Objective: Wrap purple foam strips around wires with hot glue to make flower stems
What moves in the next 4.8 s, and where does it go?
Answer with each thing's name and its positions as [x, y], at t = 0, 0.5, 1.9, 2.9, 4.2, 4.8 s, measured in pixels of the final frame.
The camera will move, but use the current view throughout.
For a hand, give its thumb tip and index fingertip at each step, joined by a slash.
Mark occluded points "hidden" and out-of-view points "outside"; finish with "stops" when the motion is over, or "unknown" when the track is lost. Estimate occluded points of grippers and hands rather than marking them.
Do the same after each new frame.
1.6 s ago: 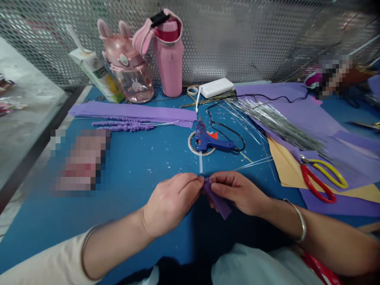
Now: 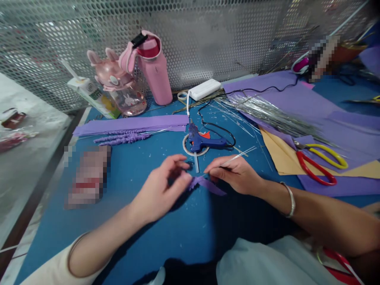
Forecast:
wire stem wrapped with purple foam strip: [199, 181] [167, 170] [195, 191] [190, 181] stops
blue hot glue gun: [201, 140] [201, 140] [229, 143] [219, 171] [238, 137] [195, 140]
left hand: [186, 174]/[186, 161] [162, 173]/[168, 169] [186, 190]/[194, 188] [185, 182]/[189, 181] stops
right hand: [211, 171]/[208, 177] [224, 172]/[223, 175] [237, 154]/[238, 164] [229, 177]/[220, 172] [246, 149]/[237, 133] [205, 146]/[197, 136]

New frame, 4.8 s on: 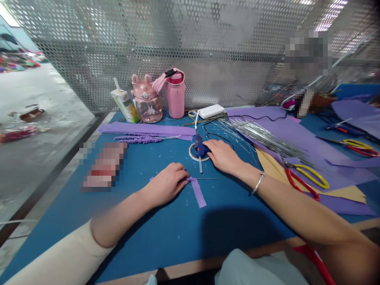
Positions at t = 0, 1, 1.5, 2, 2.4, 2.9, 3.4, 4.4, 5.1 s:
wire stem wrapped with purple foam strip: [192, 180] [201, 185] [203, 188] [203, 194] [197, 183] [200, 181] [199, 182] [203, 194] [196, 191]
left hand: [188, 181]/[191, 179] [198, 182]/[196, 195] [203, 187]/[199, 195] [201, 200]/[202, 201] [196, 176]/[202, 183] [200, 181]/[198, 188] [194, 186]/[198, 184] [204, 194]/[197, 184] [196, 192]/[195, 192]
right hand: [208, 153]/[202, 145] [203, 186]/[201, 184] [204, 188]/[203, 186] [204, 193]/[206, 192] [206, 186]/[203, 177] [205, 183]/[202, 189] [204, 184]/[199, 189] [203, 194]/[204, 193] [226, 154]/[224, 149]

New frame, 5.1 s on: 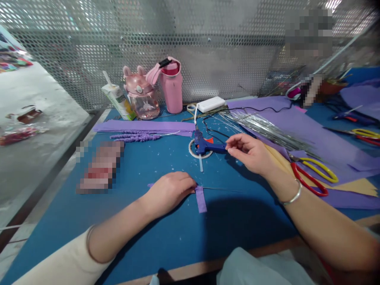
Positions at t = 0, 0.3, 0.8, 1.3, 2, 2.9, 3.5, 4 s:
wire stem wrapped with purple foam strip: [198, 189] [192, 190] [192, 190] [194, 191] [193, 175] [192, 176] [193, 176] [184, 174]
blue hot glue gun: [205, 146] [204, 144] [218, 137] [243, 135] [222, 165] [218, 170] [218, 173] [234, 146]
left hand: [197, 191]/[196, 190] [192, 162]/[196, 153] [197, 165]/[200, 157] [192, 187]/[201, 181] [188, 174]/[193, 173] [188, 175]/[193, 173] [188, 174]/[192, 172] [182, 172]/[183, 174]
right hand: [229, 149]/[226, 144] [221, 146]/[211, 140] [228, 145]/[219, 132] [244, 143]/[233, 148] [228, 171]/[226, 176] [227, 175]/[224, 178] [227, 177]/[226, 180] [244, 155]/[234, 157]

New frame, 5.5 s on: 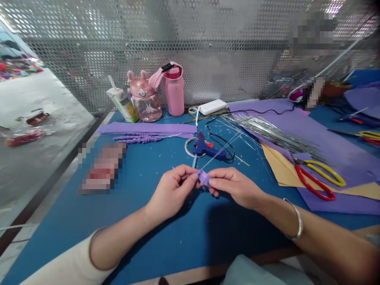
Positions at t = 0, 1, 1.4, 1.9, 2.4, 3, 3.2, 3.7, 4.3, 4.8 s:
wire stem wrapped with purple foam strip: [202, 177] [203, 185] [205, 190] [211, 196] [203, 180] [203, 184] [197, 203] [197, 189] stops
blue hot glue gun: [205, 147] [205, 147] [205, 147] [205, 147] [205, 147] [205, 147] [205, 147] [200, 149] [206, 146] [240, 150]
left hand: [199, 174]/[201, 176] [205, 182]/[209, 190] [210, 188]/[205, 198] [214, 197]/[209, 206] [202, 179]/[208, 183] [204, 181]/[203, 187] [200, 200]/[200, 205] [179, 160]/[181, 153] [189, 159]/[191, 154] [194, 174]/[196, 169]
right hand: [208, 182]/[203, 189] [210, 180]/[208, 178] [210, 186]/[206, 184] [209, 194]/[213, 197] [215, 182]/[210, 189] [220, 208]/[209, 203] [243, 176]/[240, 178] [212, 153]/[201, 148] [218, 154]/[209, 142] [252, 150]/[239, 155]

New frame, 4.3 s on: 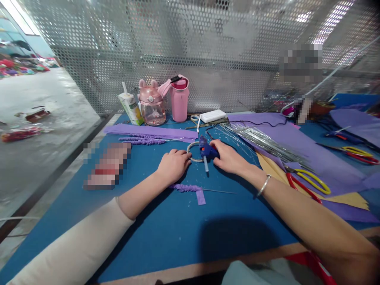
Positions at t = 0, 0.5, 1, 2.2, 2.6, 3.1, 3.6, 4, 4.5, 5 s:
wire stem wrapped with purple foam strip: [197, 189] [197, 189] [197, 183] [197, 184] [198, 183] [203, 195] [202, 178] [203, 180] [207, 188] [197, 182]
blue hot glue gun: [207, 150] [238, 153] [226, 170] [223, 177] [225, 179] [225, 146] [201, 147] [207, 151] stops
left hand: [190, 161]/[192, 156] [195, 174]/[197, 169] [192, 183]/[195, 184] [192, 184]/[194, 185] [193, 183]/[195, 185] [197, 197]/[198, 196] [202, 175]/[206, 185] [204, 177]/[202, 188] [210, 186]/[205, 195] [201, 176]/[206, 184]
right hand: [217, 158]/[210, 147] [248, 154]/[237, 158] [234, 174]/[234, 183] [231, 183]/[225, 183] [234, 185]/[227, 186] [229, 154]/[223, 141] [206, 158]/[202, 152] [207, 181]/[205, 178] [207, 188]/[209, 186] [208, 183]/[206, 174]

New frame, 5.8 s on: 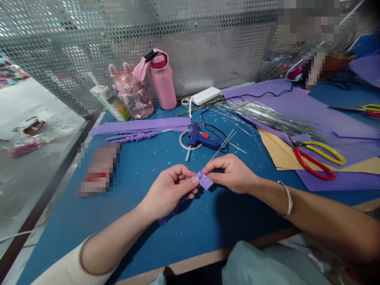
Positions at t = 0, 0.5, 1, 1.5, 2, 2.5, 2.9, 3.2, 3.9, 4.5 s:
wire stem wrapped with purple foam strip: [200, 177] [201, 180] [199, 186] [206, 184] [200, 189] [197, 181] [197, 181] [197, 181] [198, 175] [198, 175]
blue hot glue gun: [200, 139] [200, 139] [200, 139] [200, 139] [200, 139] [196, 139] [204, 136] [229, 124] [228, 160] [225, 164]
left hand: [202, 179]/[193, 181] [199, 183]/[200, 183] [200, 179]/[201, 179] [203, 186]/[206, 191] [203, 197]/[203, 195] [174, 150]/[177, 143] [185, 149]/[192, 146] [187, 146]/[190, 136] [192, 177]/[195, 179] [193, 177]/[195, 179]
right hand: [203, 178]/[200, 179] [201, 180]/[201, 177] [204, 182]/[204, 182] [208, 181]/[209, 180] [226, 159]/[217, 154] [204, 146]/[194, 139] [216, 144]/[206, 133] [232, 133]/[227, 134] [235, 166]/[240, 168] [232, 171]/[229, 170]

